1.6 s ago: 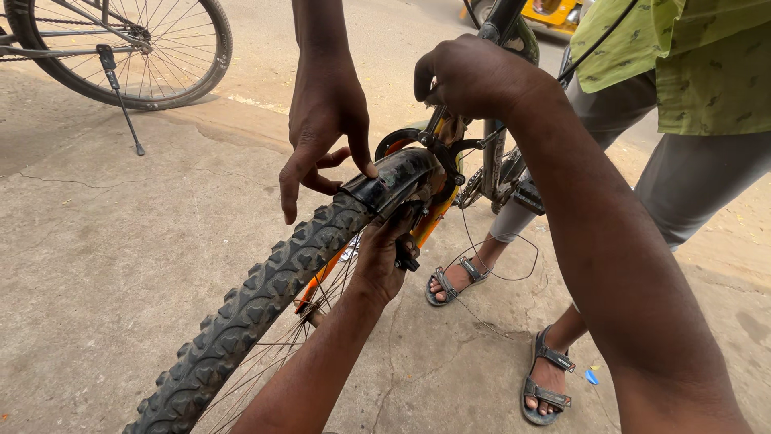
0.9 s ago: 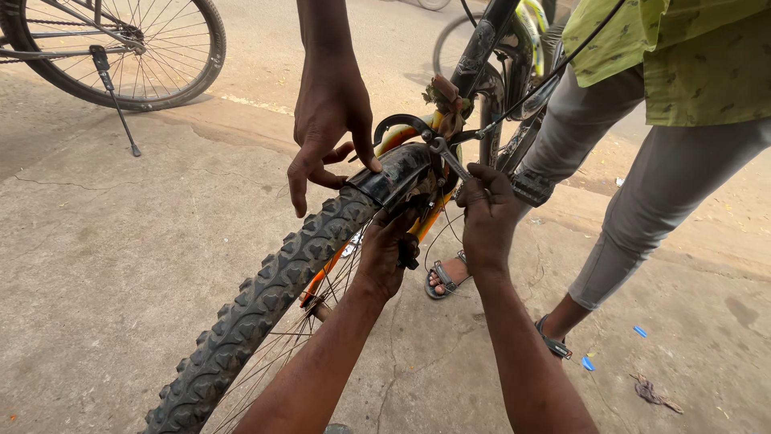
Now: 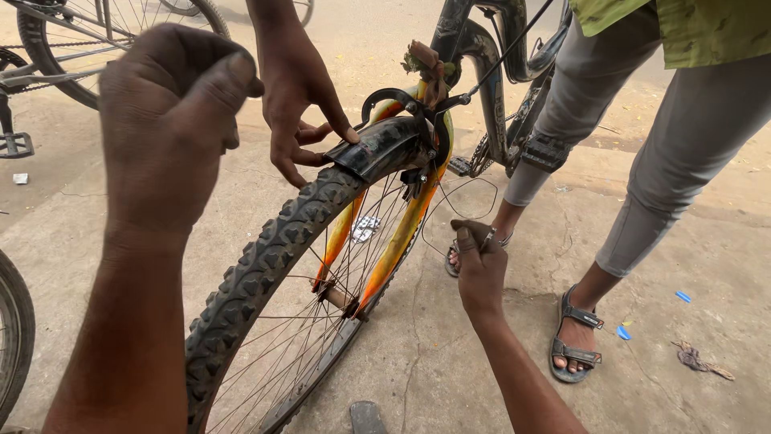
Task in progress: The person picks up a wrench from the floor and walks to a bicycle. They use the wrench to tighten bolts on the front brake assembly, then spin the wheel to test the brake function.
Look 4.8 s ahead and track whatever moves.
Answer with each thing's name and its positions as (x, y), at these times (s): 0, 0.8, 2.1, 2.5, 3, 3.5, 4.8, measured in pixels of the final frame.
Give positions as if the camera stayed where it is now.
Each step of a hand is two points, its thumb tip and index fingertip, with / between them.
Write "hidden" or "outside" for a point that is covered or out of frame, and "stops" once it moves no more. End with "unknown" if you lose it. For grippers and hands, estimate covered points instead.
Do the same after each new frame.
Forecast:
small steel wrench: (488, 239) (441, 204) (459, 184) (480, 191) (508, 178) (520, 174) (430, 290)
black bicycle with yellow fork: (404, 187) (402, 172) (414, 179) (413, 172) (435, 175) (449, 182) (418, 193)
black brake pad: hidden hidden hidden (347, 187) (376, 187) (406, 188) (381, 213)
left hand: (252, 62)/(247, 64) (392, 113)/(358, 93) (371, 180)/(364, 169) (347, 140)/(366, 161) (382, 155)/(395, 155) (408, 188)/(415, 176) (359, 174)/(373, 179)
right hand: (463, 228)/(453, 224) (430, 204)/(430, 202) (454, 193)/(446, 194) (461, 203)/(450, 207) (495, 182)/(487, 186) (517, 179)/(509, 170) (455, 304)/(433, 269)

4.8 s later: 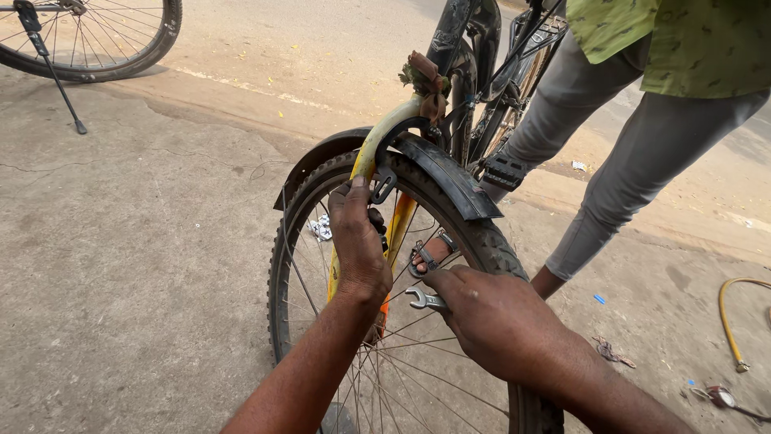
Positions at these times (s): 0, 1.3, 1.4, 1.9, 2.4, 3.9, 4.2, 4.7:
small steel wrench: (426, 299) (416, 319) (412, 319) (320, 287) (308, 219) hidden (403, 245) (491, 229)
black bicycle with yellow fork: (410, 205) (391, 211) (379, 209) (319, 216) (301, 184) (429, 264) stops
black brake pad: (376, 223) (333, 232) (335, 233) (269, 239) (274, 213) hidden hidden (336, 233)
left hand: (359, 183)/(367, 188) (329, 178)/(331, 180) (329, 182)/(332, 183) (239, 180)/(267, 176) (254, 171)/(273, 156) (371, 230)/(360, 217) (351, 214)/(346, 210) (335, 211)/(343, 207)
right hand: (452, 313)/(429, 279) (425, 304)/(425, 292) (416, 302)/(422, 290) (299, 286)/(299, 269) (292, 219)/(296, 225) (369, 231)/(361, 230) (360, 240)/(359, 237) (455, 219)/(450, 221)

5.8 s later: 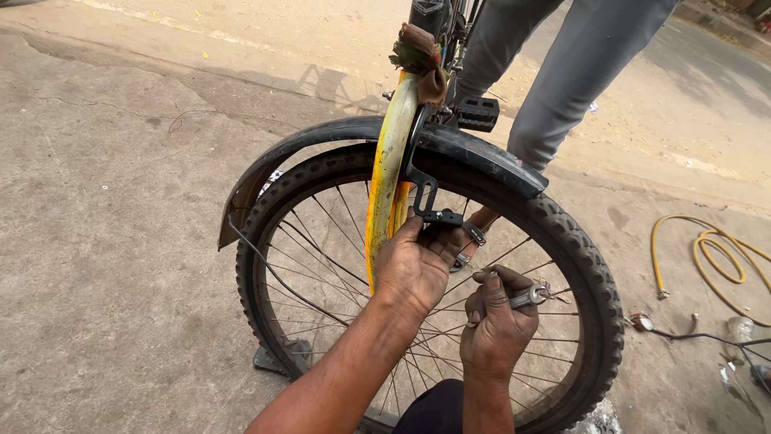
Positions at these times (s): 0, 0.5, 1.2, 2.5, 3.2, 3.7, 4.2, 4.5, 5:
small steel wrench: (528, 298) (532, 291) (511, 186) (450, 197) (446, 195) (440, 195) (443, 196) (505, 226) (449, 223)
black brake pad: (441, 218) (428, 200) (443, 190) (425, 185) (421, 183) (420, 184) (422, 187) (440, 190) (423, 185)
left hand: (416, 212)/(432, 215) (408, 189)/(421, 182) (428, 178)/(434, 183) (419, 186)/(426, 182) (416, 187)/(422, 182) (413, 186)/(420, 182) (406, 183)/(423, 186) (413, 189)/(425, 183) (408, 185)/(418, 180)
right hand: (495, 276)/(496, 273) (498, 267)/(502, 263) (466, 186)/(481, 176) (443, 199)/(438, 180) (434, 197)/(432, 180) (435, 199)/(444, 181) (429, 196)/(451, 186) (458, 206)/(462, 201) (432, 203)/(452, 188)

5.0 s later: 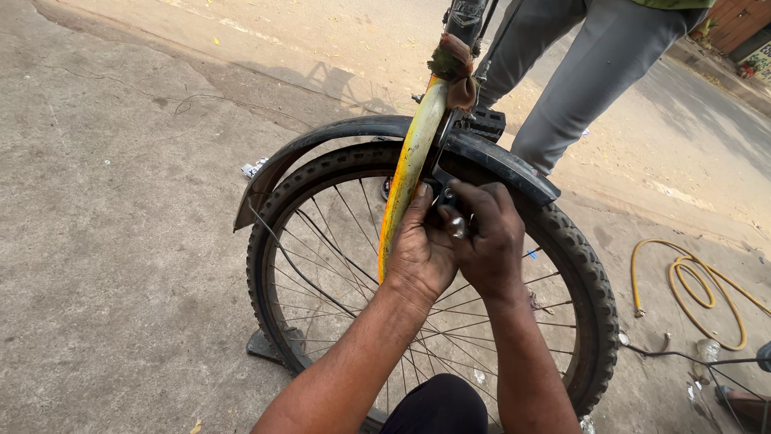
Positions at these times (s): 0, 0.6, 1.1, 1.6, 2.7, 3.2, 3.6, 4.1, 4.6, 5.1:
small steel wrench: (459, 227) (512, 246) (446, 212) (464, 197) hidden (461, 197) (472, 202) (479, 204) (485, 206) (472, 212)
black brake pad: (436, 190) (457, 197) (445, 193) (457, 204) stops
left hand: (422, 188)/(431, 185) (436, 193)/(442, 189) (431, 191)/(445, 197) (436, 188)/(457, 195) (434, 189)/(454, 188) (433, 193)/(445, 188) stops
right hand: (445, 207)/(465, 195) (490, 222)/(493, 221) (450, 195)/(464, 194) (484, 200)/(485, 196) (477, 182)/(459, 171) (470, 198)/(471, 191) (491, 211)/(499, 207) (481, 190)/(477, 173) (497, 221)/(502, 216) (482, 191)/(475, 177)

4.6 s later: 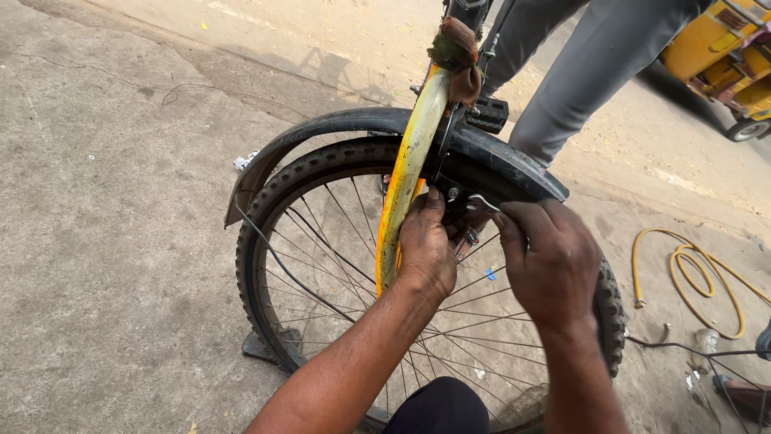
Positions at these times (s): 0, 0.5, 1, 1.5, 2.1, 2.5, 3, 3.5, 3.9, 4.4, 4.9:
small steel wrench: (484, 204) (471, 210) (459, 215) (459, 186) (470, 235) (457, 189) (459, 212) (457, 187) (456, 210) (462, 182) (465, 193)
right hand: (497, 220)/(502, 214) (481, 188)/(474, 174) (467, 234)/(467, 232) (478, 181)/(484, 164) (476, 234)/(481, 237) (485, 194)/(484, 178) (463, 220)/(468, 211) (480, 191)/(484, 174) (459, 211)/(467, 215) (480, 178)/(494, 167) (453, 178)/(448, 154)

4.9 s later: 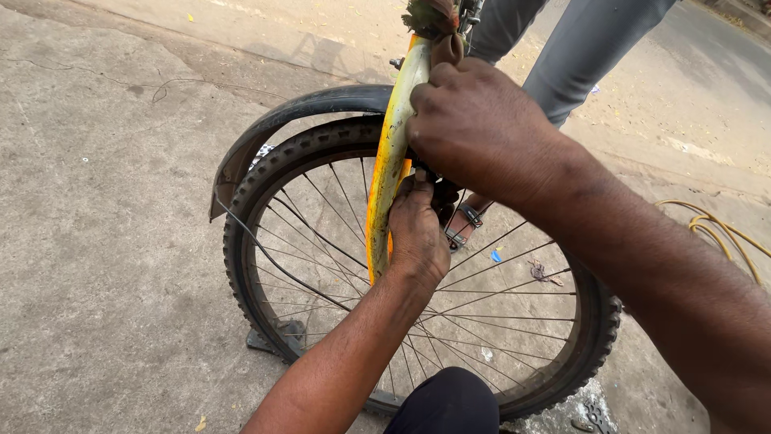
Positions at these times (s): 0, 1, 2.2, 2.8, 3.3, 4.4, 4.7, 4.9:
small steel wrench: (458, 173) (466, 193) (457, 193) (454, 166) (464, 184) (456, 193) (529, 107) hidden
left hand: (424, 175)/(429, 164) (424, 172)/(440, 174) (421, 168)/(441, 165) (410, 150)/(424, 147) (411, 156)/(427, 152) (417, 159)/(426, 152) (410, 152)/(423, 153) (415, 150)/(418, 148)
right hand: (443, 158)/(436, 133) (486, 214)/(483, 211) (477, 205)/(477, 205) (473, 157)/(479, 143) (485, 193)/(498, 186) (472, 213)/(474, 218) (556, 121)/(560, 115) (535, 76)/(522, 69)

